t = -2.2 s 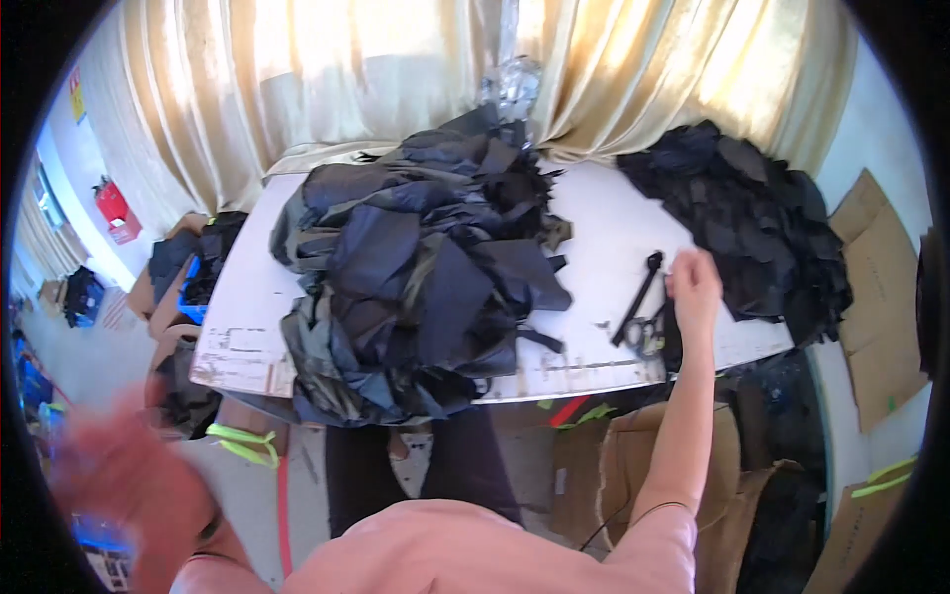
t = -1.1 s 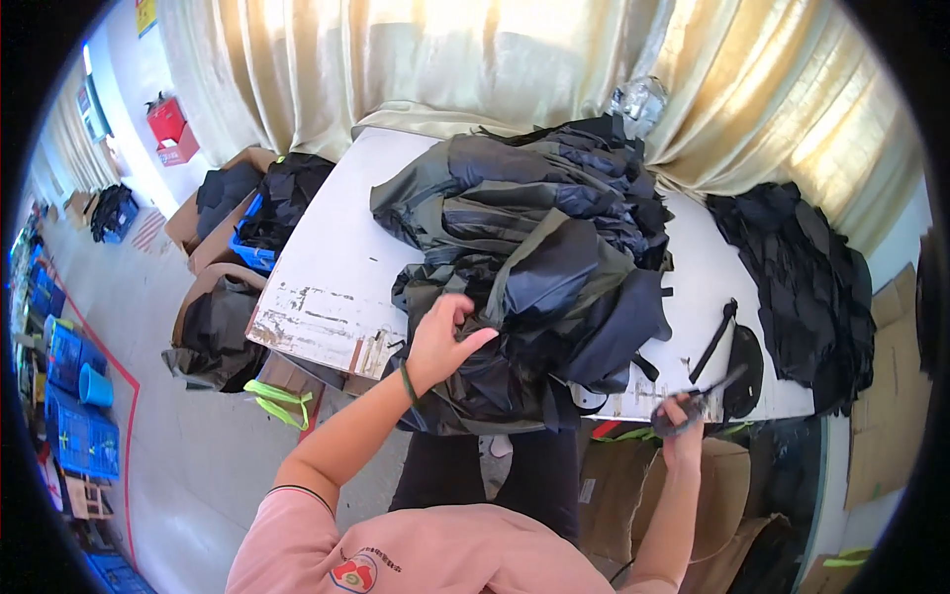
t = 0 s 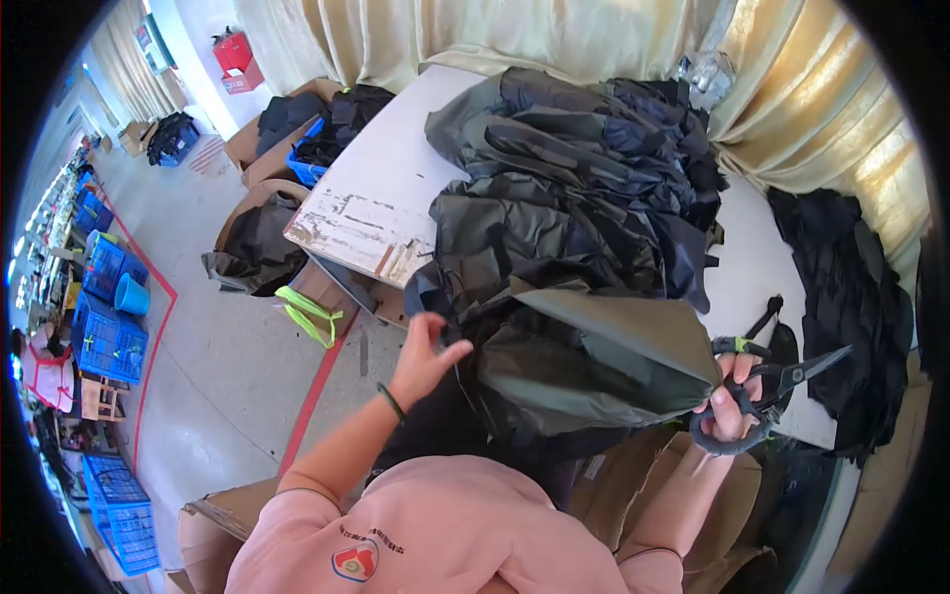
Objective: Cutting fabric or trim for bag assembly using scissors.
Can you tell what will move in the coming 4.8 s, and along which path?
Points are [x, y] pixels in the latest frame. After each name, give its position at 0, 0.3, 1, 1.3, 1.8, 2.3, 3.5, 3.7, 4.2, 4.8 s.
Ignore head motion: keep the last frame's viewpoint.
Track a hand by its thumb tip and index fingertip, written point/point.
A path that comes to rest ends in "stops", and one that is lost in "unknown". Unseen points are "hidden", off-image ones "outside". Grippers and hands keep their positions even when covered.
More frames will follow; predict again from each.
black-handled scissors: [760, 389] [765, 430] [688, 445] [606, 392] [636, 405] [644, 409] [548, 408] [549, 405] [544, 405] [544, 412]
olive and black fabric bag: [572, 356] [570, 367] [509, 398] [519, 394] [509, 409] [519, 428] [465, 425] [460, 424] [464, 429] [465, 431]
left hand: [468, 348]/[443, 322] [461, 351]/[467, 343] [414, 369]/[416, 354] [458, 388]/[458, 376] [393, 350]/[387, 339] [411, 385]/[412, 372] [460, 406]/[466, 391] [458, 405]/[463, 392] [466, 414]/[477, 399] [465, 417]/[478, 404]
right hand: [717, 394]/[739, 374] [728, 431]/[746, 415] [641, 449]/[653, 438] [605, 408]/[611, 387] [605, 434]/[622, 421] [617, 438]/[629, 424] [549, 445]/[572, 398] [550, 446]/[570, 400] [549, 442]/[569, 399] [552, 448]/[571, 410]

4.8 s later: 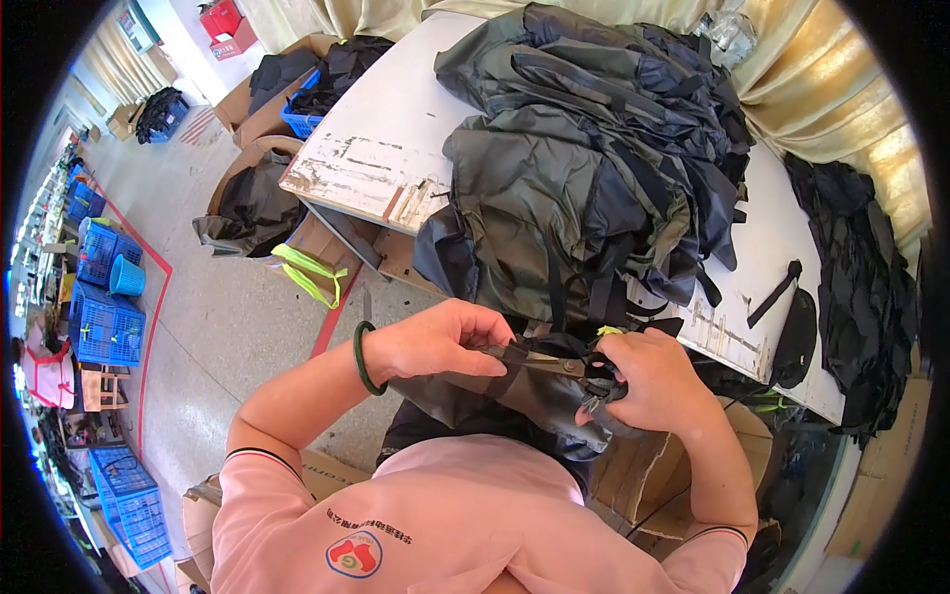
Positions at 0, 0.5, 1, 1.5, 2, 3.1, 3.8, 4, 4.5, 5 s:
black-handled scissors: [579, 370] [598, 367] [599, 386] [634, 393] [597, 424] [613, 428] [595, 438] [590, 438] [590, 439] [602, 437]
olive and black fabric bag: [508, 395] [517, 390] [500, 297] [496, 329] [466, 345] [485, 353] [486, 353] [485, 353] [485, 353] [483, 344]
left hand: [498, 377]/[512, 361] [496, 375]/[507, 362] [449, 197]/[439, 176] [391, 313]/[400, 303] [322, 289]/[342, 284] [525, 433]/[532, 425] [535, 430]/[538, 420] [536, 432]/[540, 422] [537, 434]/[542, 425] [529, 427]/[532, 418]
right hand: [593, 410]/[616, 367] [598, 405]/[622, 364] [578, 414]/[604, 392] [600, 424]/[616, 405] [581, 448]/[594, 426] [588, 453]/[601, 438] [615, 467]/[622, 434] stops

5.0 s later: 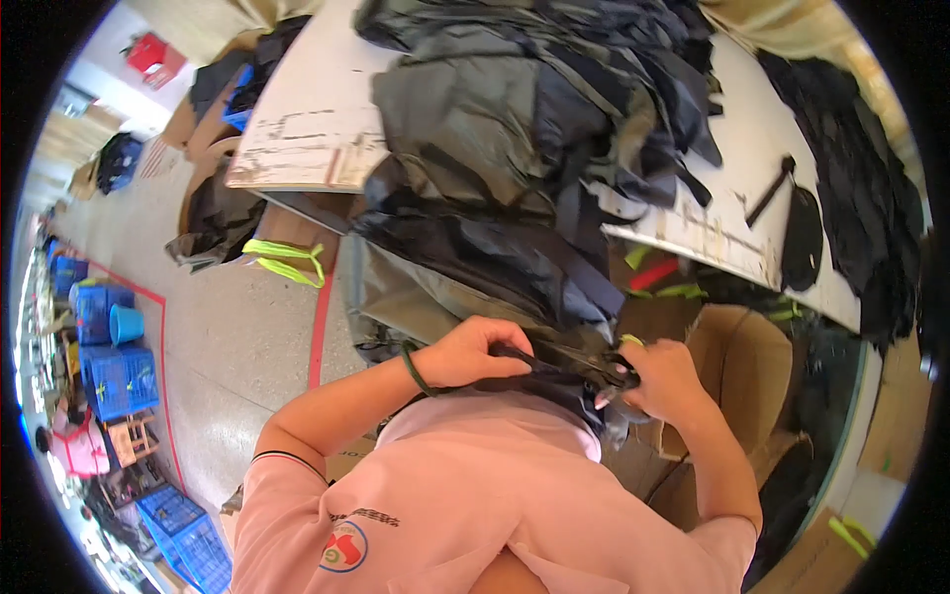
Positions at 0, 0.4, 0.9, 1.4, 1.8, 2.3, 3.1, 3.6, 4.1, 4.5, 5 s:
black-handled scissors: [609, 371] [657, 325] [620, 240] [662, 266] [785, 305] [795, 345] [618, 317] [650, 329] [682, 331] [656, 324] [624, 310]
olive and black fabric bag: [475, 290] [332, 222] [226, 155] [226, 207] stops
olive and black fabric bag: [475, 126] [475, 126] [475, 126] [451, 125] [542, 320] [560, 336] [485, 309] [509, 324] [523, 319] [510, 313] [479, 319]
left hand: [524, 370]/[527, 360] [222, 176]/[220, 176] [283, 87]/[272, 75] [315, 138]/[309, 117] [400, 377]/[405, 357] [497, 295]/[504, 283] [390, 258]/[396, 242] [410, 285]/[416, 271] [389, 232]/[390, 233] [392, 230]/[395, 232] [414, 295]/[424, 268]
right hand: [622, 399]/[631, 369] [634, 355]/[663, 325] [597, 257]/[627, 235] [645, 266]/[661, 259] [751, 301]/[767, 293] [761, 345]/[776, 339] [606, 331]/[620, 317] [631, 348]/[644, 329] [658, 353]/[675, 327] [634, 347]/[648, 321] [613, 328]/[624, 308]

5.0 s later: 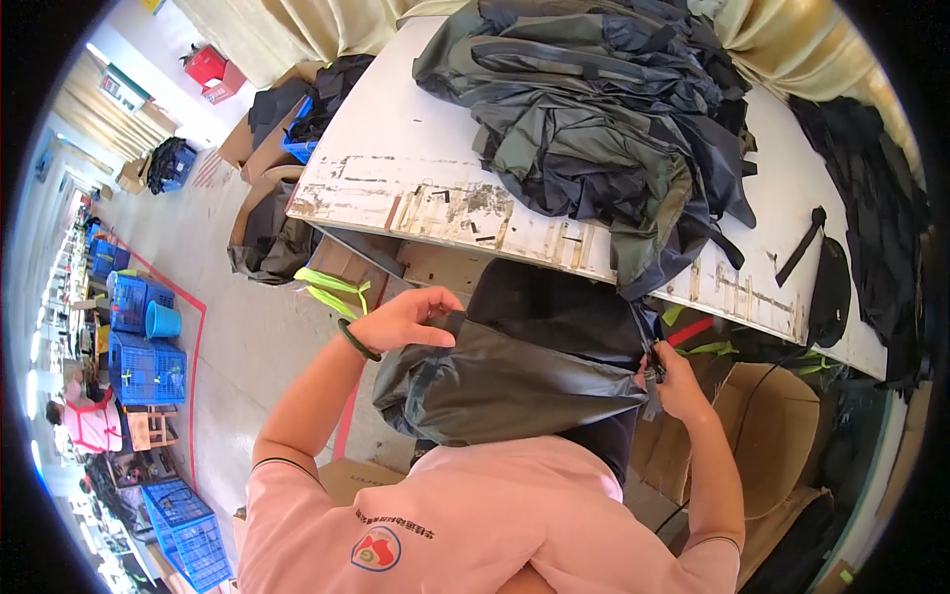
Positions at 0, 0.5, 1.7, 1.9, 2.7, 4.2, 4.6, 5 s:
black-handled scissors: [650, 362] [598, 357] [580, 348] [581, 350] [569, 354] [572, 354] [570, 364] [564, 364]
olive and black fabric bag: [512, 368] [497, 374] [491, 380] [491, 381] [491, 385] stops
left hand: [452, 342]/[463, 317] [467, 346]/[468, 320] [470, 338]/[483, 327] [470, 340]/[484, 329] [473, 348]/[486, 339] [469, 345]/[476, 336] stops
right hand: [638, 380]/[650, 360] [588, 394]/[615, 349] [593, 365]/[593, 346] [588, 375]/[587, 357] [570, 396]/[590, 350] [555, 388]/[569, 361] [577, 398]/[592, 354] [568, 402]/[585, 365]

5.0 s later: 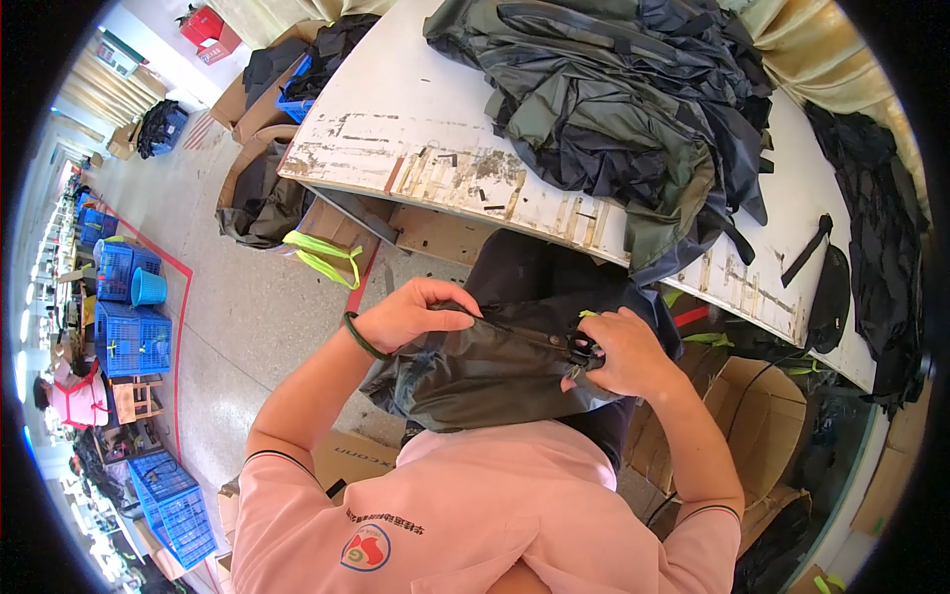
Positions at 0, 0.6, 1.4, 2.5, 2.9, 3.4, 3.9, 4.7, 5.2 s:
black-handled scissors: [568, 346] [559, 339] [553, 339] [605, 335] [608, 378] [542, 373] [615, 359] [614, 394] [585, 383]
olive and black fabric bag: [490, 371] [487, 369] [484, 368] [486, 380] [475, 306] [477, 297] [505, 325] [523, 355] [518, 350]
left hand: [468, 325]/[478, 318] [465, 326]/[475, 319] [463, 324]/[472, 316] [488, 321]/[496, 314] [417, 214]/[423, 206] [418, 201]/[424, 196] [435, 339]/[428, 291] [487, 386]/[497, 374] [495, 395]/[506, 382]
right hand: [571, 386]/[591, 348] [557, 386]/[581, 341] [553, 384]/[576, 341] [603, 347]/[620, 326] [601, 392]/[616, 365] [541, 387]/[540, 367] [591, 368]/[607, 352] [612, 423]/[639, 376] [611, 410]/[617, 372]

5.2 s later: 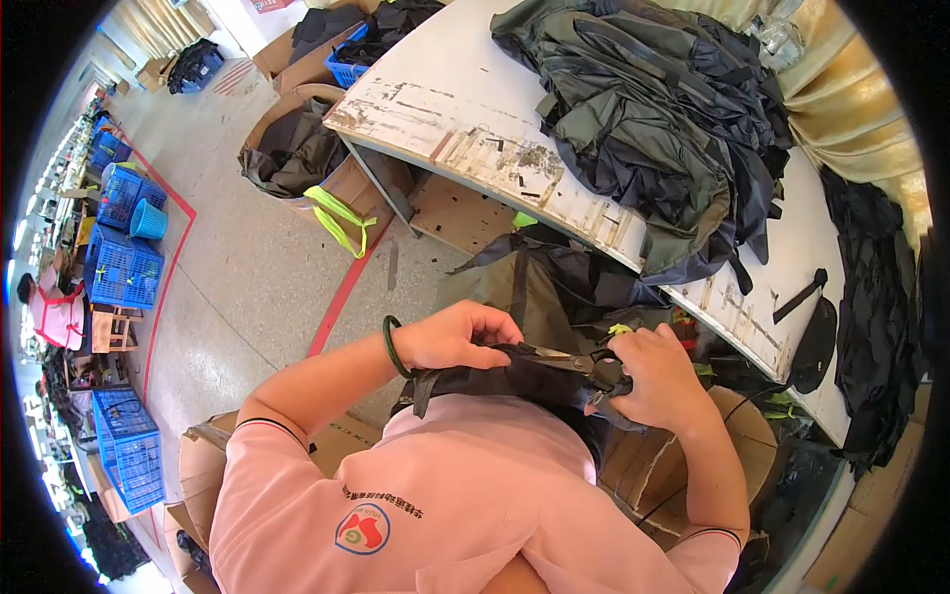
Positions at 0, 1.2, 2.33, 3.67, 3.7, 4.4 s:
black-handled scissors: [591, 368] [588, 371] [656, 375] [699, 253] [708, 246] [727, 425]
olive and black fabric bag: [534, 327] [532, 331] [519, 299] [301, 132] stops
olive and black fabric bag: [638, 160] [638, 160] [638, 160] [638, 160] [642, 162] [591, 324]
left hand: [507, 365]/[518, 355] [504, 365]/[520, 354] [432, 216]/[446, 206] [529, 120]/[520, 101] [563, 150]/[551, 118] [373, 270]/[368, 251]
right hand: [611, 398]/[623, 362] [595, 404]/[616, 365] [634, 394]/[653, 377] [677, 259]/[707, 263] [677, 249]/[705, 254] [707, 441]/[726, 425]

